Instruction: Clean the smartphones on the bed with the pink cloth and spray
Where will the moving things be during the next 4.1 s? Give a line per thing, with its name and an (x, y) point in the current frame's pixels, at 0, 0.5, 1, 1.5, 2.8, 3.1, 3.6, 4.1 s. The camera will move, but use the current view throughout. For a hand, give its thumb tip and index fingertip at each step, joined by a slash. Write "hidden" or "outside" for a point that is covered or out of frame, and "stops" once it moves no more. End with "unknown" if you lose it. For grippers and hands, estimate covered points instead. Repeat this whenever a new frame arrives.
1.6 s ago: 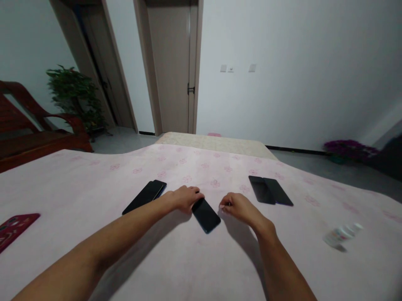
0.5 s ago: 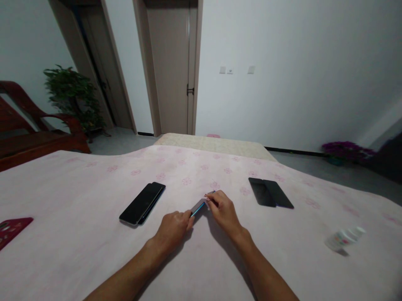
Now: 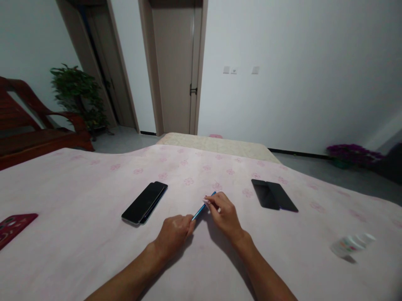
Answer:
blue-backed smartphone: (202, 209) (201, 214) (202, 216) stops
small pink cloth: (207, 204) (212, 199) (214, 203) (213, 202) (202, 223) (197, 220) (200, 221) (209, 218)
left hand: (191, 221)/(190, 225) (189, 211)/(195, 211) (197, 236)/(196, 213) (199, 241)/(197, 219) (200, 237)/(193, 223) stops
right hand: (209, 201)/(204, 200) (213, 199)/(209, 199) (215, 202)/(211, 204) (214, 201)/(211, 203) (202, 220)/(199, 223) (201, 219)/(195, 221) (203, 219)/(198, 221) (209, 218)/(208, 218)

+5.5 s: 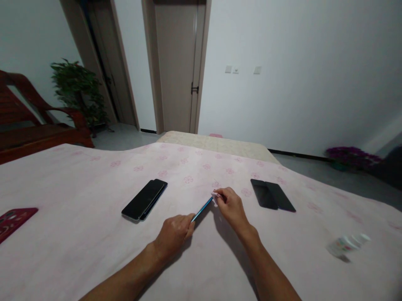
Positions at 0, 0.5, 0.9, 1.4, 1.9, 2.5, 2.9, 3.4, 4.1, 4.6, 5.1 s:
small pink cloth: (215, 196) (220, 197) (217, 202) (211, 202) (210, 203) (213, 198) (214, 195) (214, 197) (195, 202) (185, 222) (224, 196)
left hand: (192, 222)/(195, 222) (190, 221)/(195, 221) (185, 210)/(191, 212) (190, 220)/(188, 205) (193, 229)/(190, 213) (192, 222)/(195, 222) (190, 220)/(192, 223) (187, 212)/(191, 220) (187, 208)/(192, 211) (185, 205)/(189, 210) (191, 216)/(193, 212)
right hand: (215, 195)/(212, 195) (220, 195)/(217, 195) (219, 198)/(215, 199) (212, 202)/(209, 203) (210, 202)/(206, 203) (214, 195)/(209, 195) (216, 193)/(212, 190) (216, 196)/(211, 195) (198, 203)/(193, 204) (191, 220)/(185, 225) (224, 194)/(223, 191)

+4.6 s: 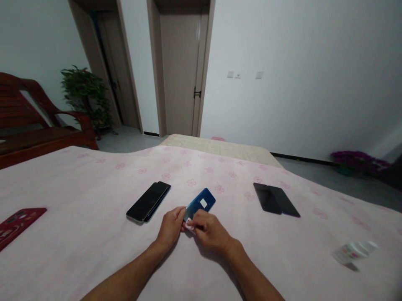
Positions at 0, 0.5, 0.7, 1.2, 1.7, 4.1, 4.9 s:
blue-backed smartphone: (199, 207) (208, 208) (208, 215) (206, 217) (209, 217) (297, 203) (302, 205)
small pink cloth: (190, 224) (228, 199) (228, 204) (222, 210) (240, 234) (240, 234) (229, 239)
left hand: (188, 207)/(192, 213) (194, 219)/(196, 215) (200, 227)/(200, 225) (198, 233)/(200, 229) (195, 229)/(195, 212) (194, 218)/(199, 217) (170, 203)/(172, 190)
right hand: (194, 223)/(188, 228) (227, 197)/(225, 195) (227, 200)/(225, 201) (221, 209)/(219, 212) (232, 212)/(229, 212) (305, 212)/(308, 210) (233, 245)/(220, 230)

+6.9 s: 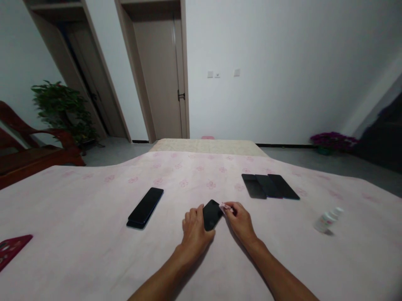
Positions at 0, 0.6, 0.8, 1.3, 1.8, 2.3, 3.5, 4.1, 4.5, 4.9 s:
small pink cloth: (224, 207) (222, 208) (216, 218) (215, 223) (211, 201) (202, 205) (215, 201) (215, 203) (217, 209) (220, 212)
silver-backed smartphone: (210, 216) (212, 225) (212, 225) (212, 225) (212, 224) (212, 223) (211, 212) stops
left hand: (207, 228)/(203, 206) (206, 245)/(210, 226) (206, 245)/(209, 228) (208, 245)/(210, 234) (208, 244)/(211, 235) (209, 239)/(209, 231) (203, 229)/(205, 225) (199, 218)/(198, 219) (207, 204)/(221, 199) (199, 211)/(211, 199)
right hand: (224, 205)/(223, 206) (222, 207)/(220, 207) (219, 217)/(215, 219) (216, 221)/(213, 224) (214, 201)/(210, 202) (205, 204)/(201, 205) (215, 199)/(212, 201) (215, 201)/(211, 202) (215, 209)/(215, 211) (219, 212)/(218, 215)

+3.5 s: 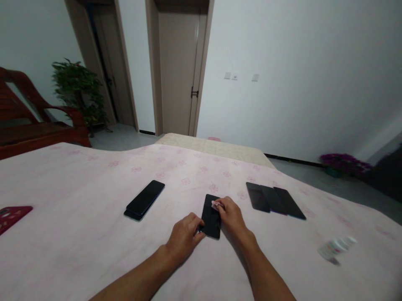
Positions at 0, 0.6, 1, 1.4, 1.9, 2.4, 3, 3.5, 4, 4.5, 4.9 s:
small pink cloth: (216, 205) (216, 207) (218, 214) (220, 217) (211, 209) (208, 208) (211, 200) (210, 200) (221, 196) (213, 197) (200, 204)
silver-backed smartphone: (211, 216) (212, 216) (211, 219) (212, 219) (198, 211) (197, 214) (199, 215) (200, 217) (204, 213) (201, 207) (201, 203)
left hand: (201, 232)/(203, 228) (198, 220)/(197, 221) (207, 207)/(223, 204) (199, 213)/(212, 203) (191, 225)/(186, 212) (190, 234)/(190, 212) (192, 234)/(192, 212) (194, 235)/(194, 215) (195, 227)/(194, 220) (192, 215)/(194, 216) (191, 211)/(194, 212)
right hand: (217, 203)/(213, 205) (216, 206)/(212, 206) (216, 214)/(215, 216) (219, 218)/(218, 220) (212, 208)/(209, 210) (208, 206)/(205, 209) (213, 200)/(209, 201) (213, 201)/(207, 201) (221, 197)/(217, 196) (215, 199)/(210, 196) (205, 205)/(198, 201)

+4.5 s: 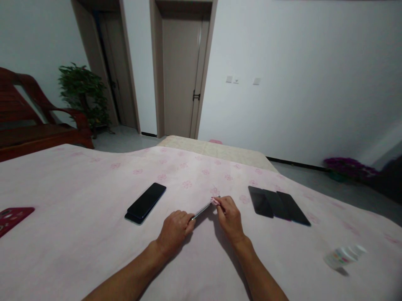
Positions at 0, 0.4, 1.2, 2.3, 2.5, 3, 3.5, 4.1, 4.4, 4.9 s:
small pink cloth: (215, 201) (202, 208) (209, 203) (221, 201) (225, 199) (225, 207) (214, 206) (215, 205) (201, 211) (205, 210)
left hand: (194, 220)/(195, 220) (193, 216)/(196, 216) (191, 216)/(196, 219) (194, 219)/(195, 220) (194, 219)/(195, 220) (191, 217)/(195, 218) (188, 212)/(191, 214) (189, 210)/(191, 209) stops
right hand: (218, 203)/(212, 200) (207, 209)/(200, 205) (212, 205)/(206, 201) (223, 202)/(217, 199) (227, 198)/(223, 198) (223, 205)/(221, 211) (215, 204)/(212, 204) (216, 203)/(213, 203) (205, 212)/(199, 209) (208, 211)/(203, 209)

